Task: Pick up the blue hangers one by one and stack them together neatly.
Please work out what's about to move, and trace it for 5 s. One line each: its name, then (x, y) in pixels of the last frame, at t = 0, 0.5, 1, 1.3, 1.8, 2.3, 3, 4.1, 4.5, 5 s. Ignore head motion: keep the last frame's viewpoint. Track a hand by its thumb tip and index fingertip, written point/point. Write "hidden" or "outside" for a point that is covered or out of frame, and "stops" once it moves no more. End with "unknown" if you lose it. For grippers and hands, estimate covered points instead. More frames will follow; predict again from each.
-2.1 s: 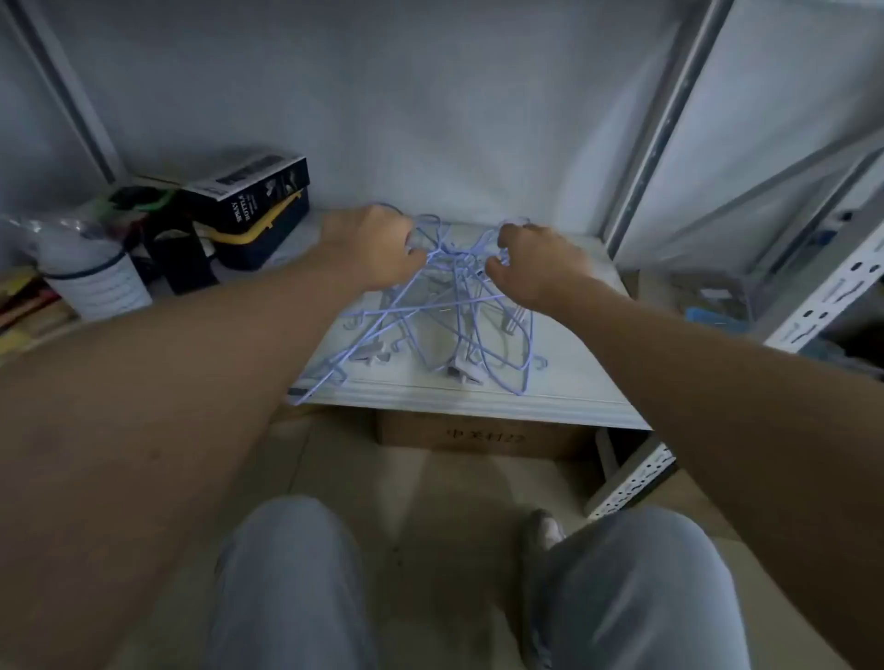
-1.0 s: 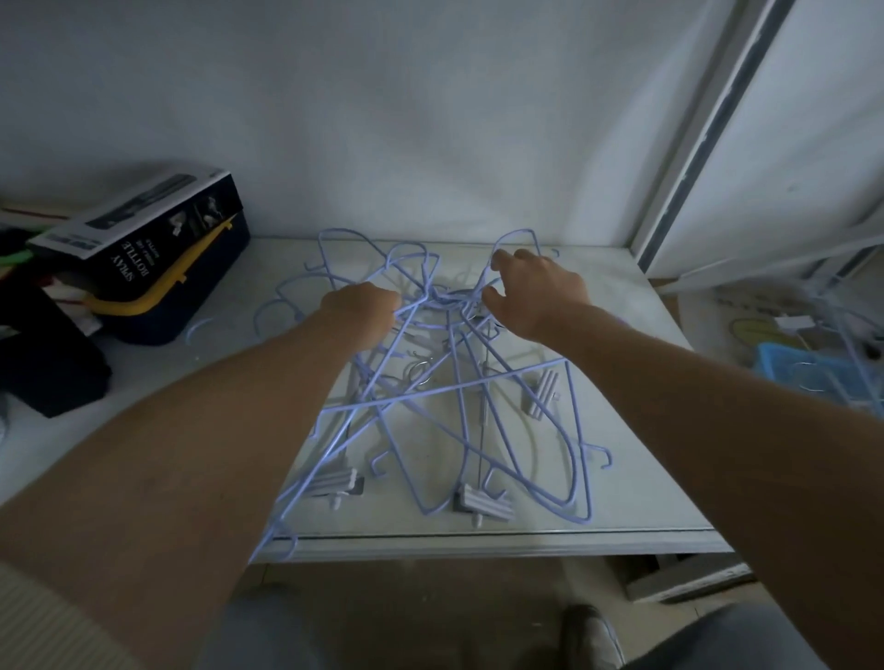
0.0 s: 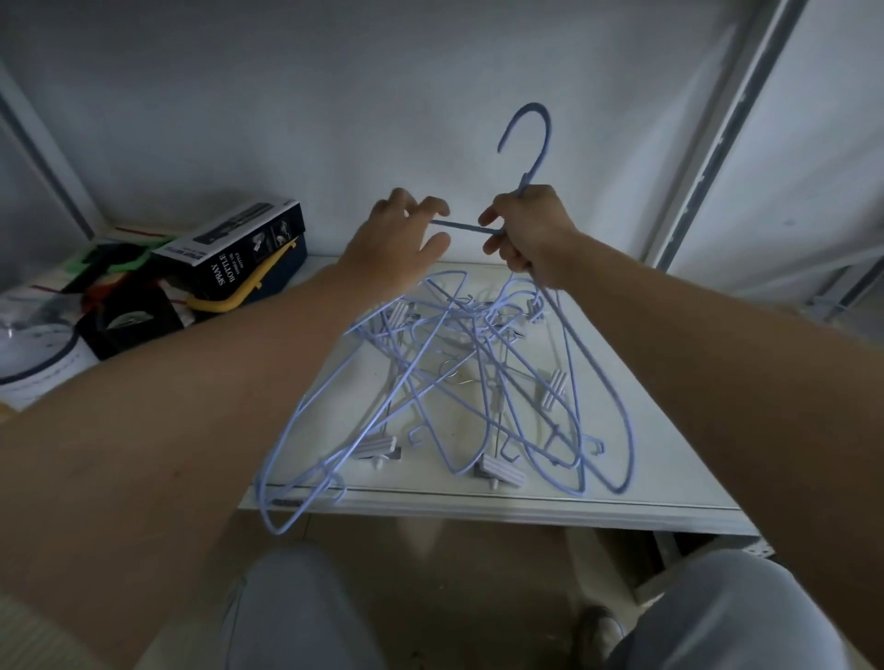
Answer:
blue wire hanger: (511, 297) (433, 342) (344, 335) (352, 335) (353, 331) (351, 333) (214, 355) (257, 337) (349, 322) (416, 342)
blue wire hanger: (362, 394) (362, 394) (362, 394) (362, 394) (362, 394) (362, 394) (360, 374) (470, 279) (490, 308) (444, 345)
left hand: (440, 232)/(439, 211) (444, 284)/(442, 280) (361, 243)/(368, 260) (369, 245)/(375, 258) (373, 246)/(381, 267) (374, 246)/(380, 268) (239, 263)/(245, 284) (282, 227)/(288, 243) (382, 193)/(393, 220) (410, 237)/(428, 253)
right hand: (506, 213)/(485, 222) (430, 232)/(423, 254) (486, 308)/(486, 309) (464, 334)/(472, 312) (494, 326)/(484, 319) (496, 328)/(503, 310) (315, 347)/(325, 336) (468, 186)/(477, 196) (496, 172)/(480, 184) (424, 216)/(399, 247)

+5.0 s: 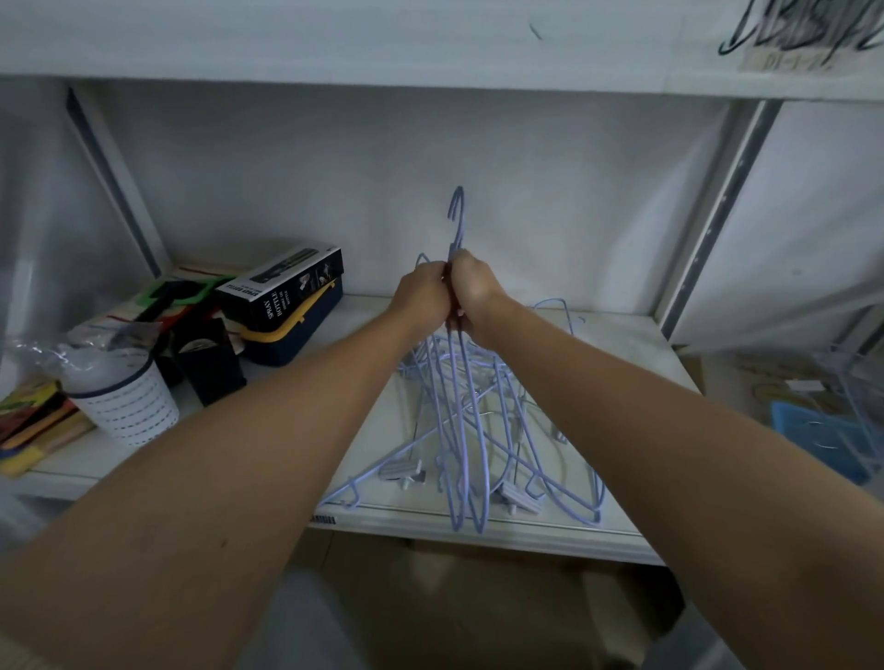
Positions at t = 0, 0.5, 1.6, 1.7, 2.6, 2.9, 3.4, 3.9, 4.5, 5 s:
blue wire hanger: (509, 400) (509, 400) (503, 397) (509, 392) (524, 362) (587, 340) (537, 354) (466, 366) hidden hidden
stack of blue hangers: hidden (389, 371) (385, 391) (386, 392) (374, 381) (379, 378) (428, 361) (455, 374) (358, 374) (368, 381)
left hand: (442, 280)/(457, 294) (381, 277)/(390, 284) (387, 309)/(398, 313) (390, 309)/(399, 314) (382, 295)/(396, 302) (387, 285)/(401, 295) (446, 276)/(463, 276) (460, 293)/(470, 285) (352, 295)/(360, 289) (373, 309)/(382, 304)
right hand: (455, 262)/(432, 288) (487, 292)/(480, 308) (503, 364)/(509, 361) (511, 366)/(517, 359) (541, 296)/(544, 319) (571, 267)/(579, 282) (553, 241)/(529, 253) (457, 258)/(437, 239) (444, 304)/(435, 304) (490, 377)/(495, 370)

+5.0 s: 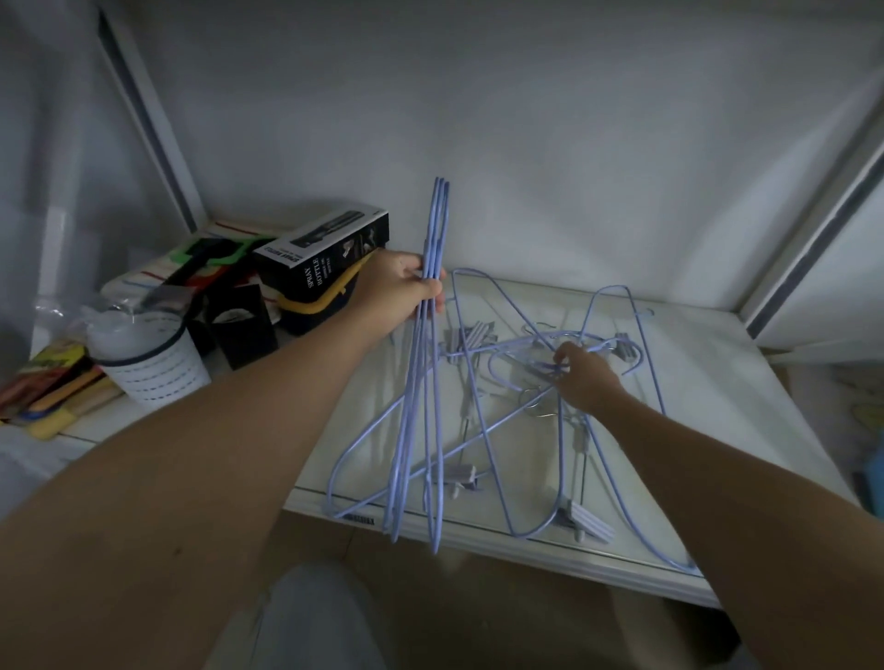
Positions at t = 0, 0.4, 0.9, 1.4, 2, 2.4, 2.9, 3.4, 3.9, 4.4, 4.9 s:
blue wire hanger: (514, 394) (524, 395) (564, 374) (577, 377) (671, 306) (589, 360) (664, 364) (585, 400) hidden hidden hidden
stack of blue hangers: (421, 373) (431, 376) (434, 372) (440, 365) (413, 351) (450, 363) (454, 376) (544, 385) (530, 388) (465, 374) (470, 381)
left hand: (431, 289)/(444, 285) (447, 292)/(456, 286) (449, 290)/(461, 282) (449, 261)/(462, 253) (422, 241)/(437, 235) (477, 263)/(485, 255) (502, 287)/(511, 280) (532, 273)/(556, 248) (510, 276)/(529, 257) (485, 273)/(491, 271) (493, 291)/(495, 287)
right hand: (553, 375)/(558, 366) (561, 375)/(572, 373) (598, 299)/(575, 298) (604, 264)/(581, 279) (682, 207)/(655, 220) (615, 230)/(594, 250) (632, 198)/(625, 221) (550, 233)/(519, 234) (523, 234)/(501, 250) (559, 314)/(547, 303) (547, 356)/(558, 366)

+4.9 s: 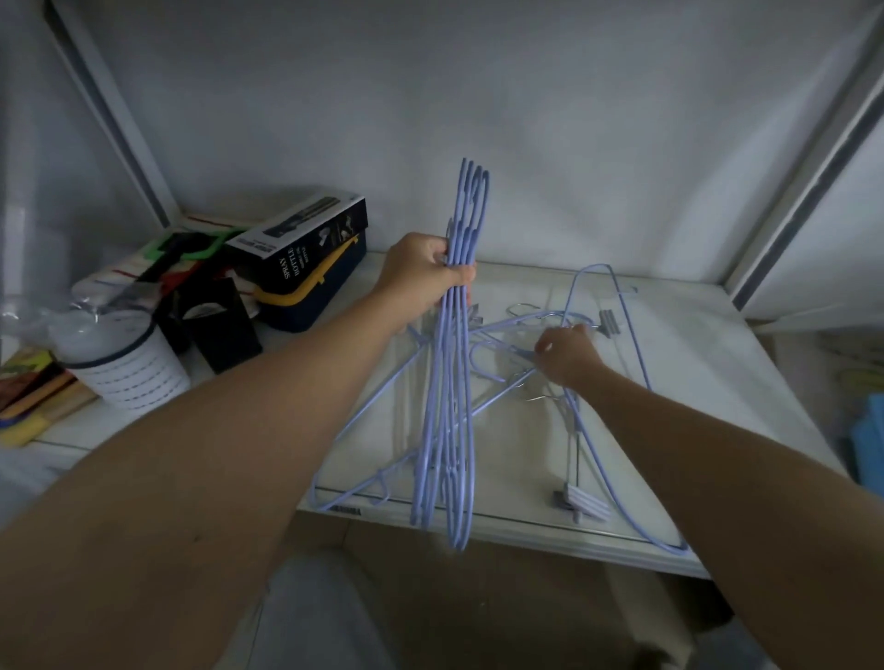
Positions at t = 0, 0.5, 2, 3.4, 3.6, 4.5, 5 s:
blue wire hanger: (615, 387) (622, 346) (565, 398) hidden hidden hidden hidden
blue wire hanger: (435, 390) (435, 390) (435, 390) (432, 384) (427, 385) (480, 367) (525, 352)
stack of blue hangers: (450, 366) (448, 362) (522, 377) (305, 351) (296, 348) (349, 288) (368, 316)
left hand: (469, 273)/(472, 269) (462, 267)/(466, 265) (516, 270)/(536, 241) (321, 275)/(329, 267) (315, 275)/(324, 268) (365, 187)/(376, 178) (399, 213)/(411, 201)
right hand: (530, 337)/(542, 347) (596, 320)/(579, 298) (528, 212)/(507, 235) (408, 340)/(421, 341) (407, 348)/(423, 340) unknown

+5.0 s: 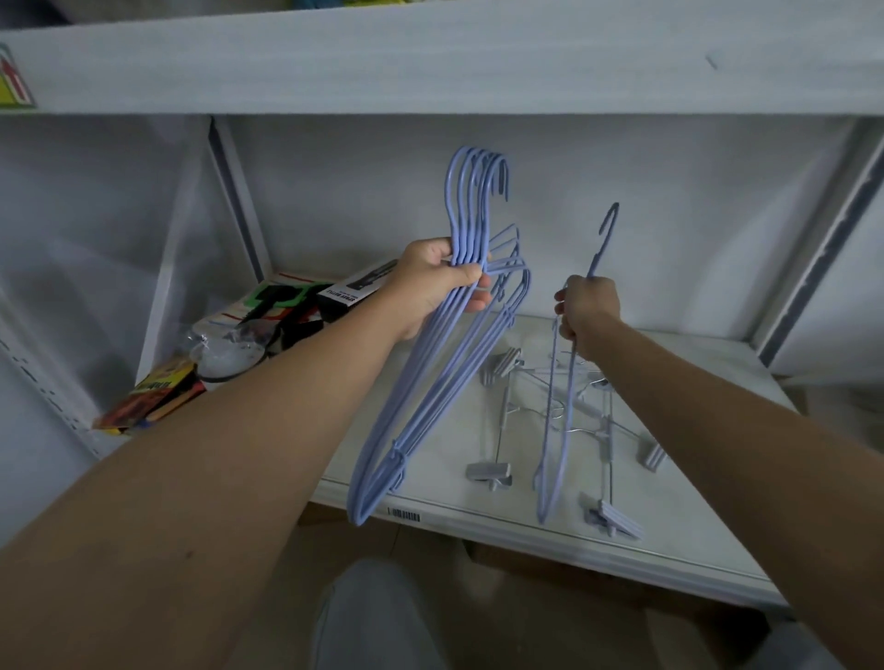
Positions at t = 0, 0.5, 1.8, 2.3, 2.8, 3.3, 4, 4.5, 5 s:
blue wire hanger: (565, 380) (505, 354) hidden hidden hidden hidden hidden hidden hidden
stack of blue hangers: (445, 345) (450, 360) (565, 356) (598, 346) (632, 363) (746, 400) (770, 446) (749, 451) (737, 452)
left hand: (474, 272)/(481, 263) (489, 288)/(498, 275) (557, 323)/(555, 303) (565, 301)/(568, 297) (605, 316)/(609, 332) (702, 321)/(719, 282) (720, 453)/(698, 440) (709, 455)/(690, 441) (691, 437)/(680, 430)
right hand: (576, 288)/(555, 298) (513, 269)/(498, 274) (576, 228)/(558, 232) (573, 264)/(599, 271) (678, 325)/(684, 330) (797, 396)/(803, 408) (815, 448)/(809, 448) (798, 464)/(794, 467) (788, 463)/(786, 466)

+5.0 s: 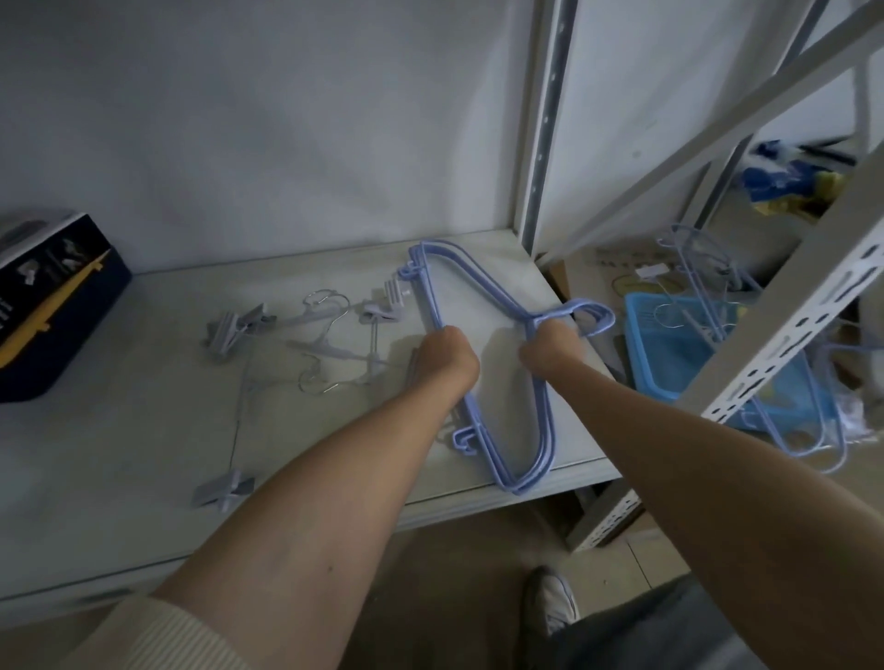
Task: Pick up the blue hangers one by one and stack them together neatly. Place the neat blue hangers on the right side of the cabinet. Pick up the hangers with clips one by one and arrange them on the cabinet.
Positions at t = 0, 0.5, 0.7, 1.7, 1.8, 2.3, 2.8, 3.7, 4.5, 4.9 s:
stack of blue hangers: (495, 352) (496, 356) (495, 356) (481, 329) stops
metal hanger with grey clips: (320, 348) (320, 348) (320, 348) (293, 358) (290, 348) (203, 330) (132, 375) (145, 390) (148, 386) (179, 374)
metal hanger with grey clips: (373, 373) (373, 373) (373, 373) (373, 373) (373, 373) (373, 373) (374, 385) (361, 376) (330, 366) (291, 350)
left hand: (450, 352)/(445, 345) (450, 356)/(442, 351) (440, 340)/(434, 342) (211, 371)/(225, 386) (214, 364)/(231, 379) (238, 278)/(256, 288) (152, 331)/(183, 341) (162, 344)/(195, 351) (176, 344)/(192, 357) (210, 326)/(229, 333)
right hand: (536, 348)/(536, 351) (543, 348)/(540, 358) (522, 335)/(523, 322) (331, 351)/(335, 360) (327, 336)/(330, 351) (241, 330)/(222, 330) (343, 371)/(354, 363) (353, 367)/(341, 376) (326, 337)/(307, 351) (290, 307)/(266, 327)

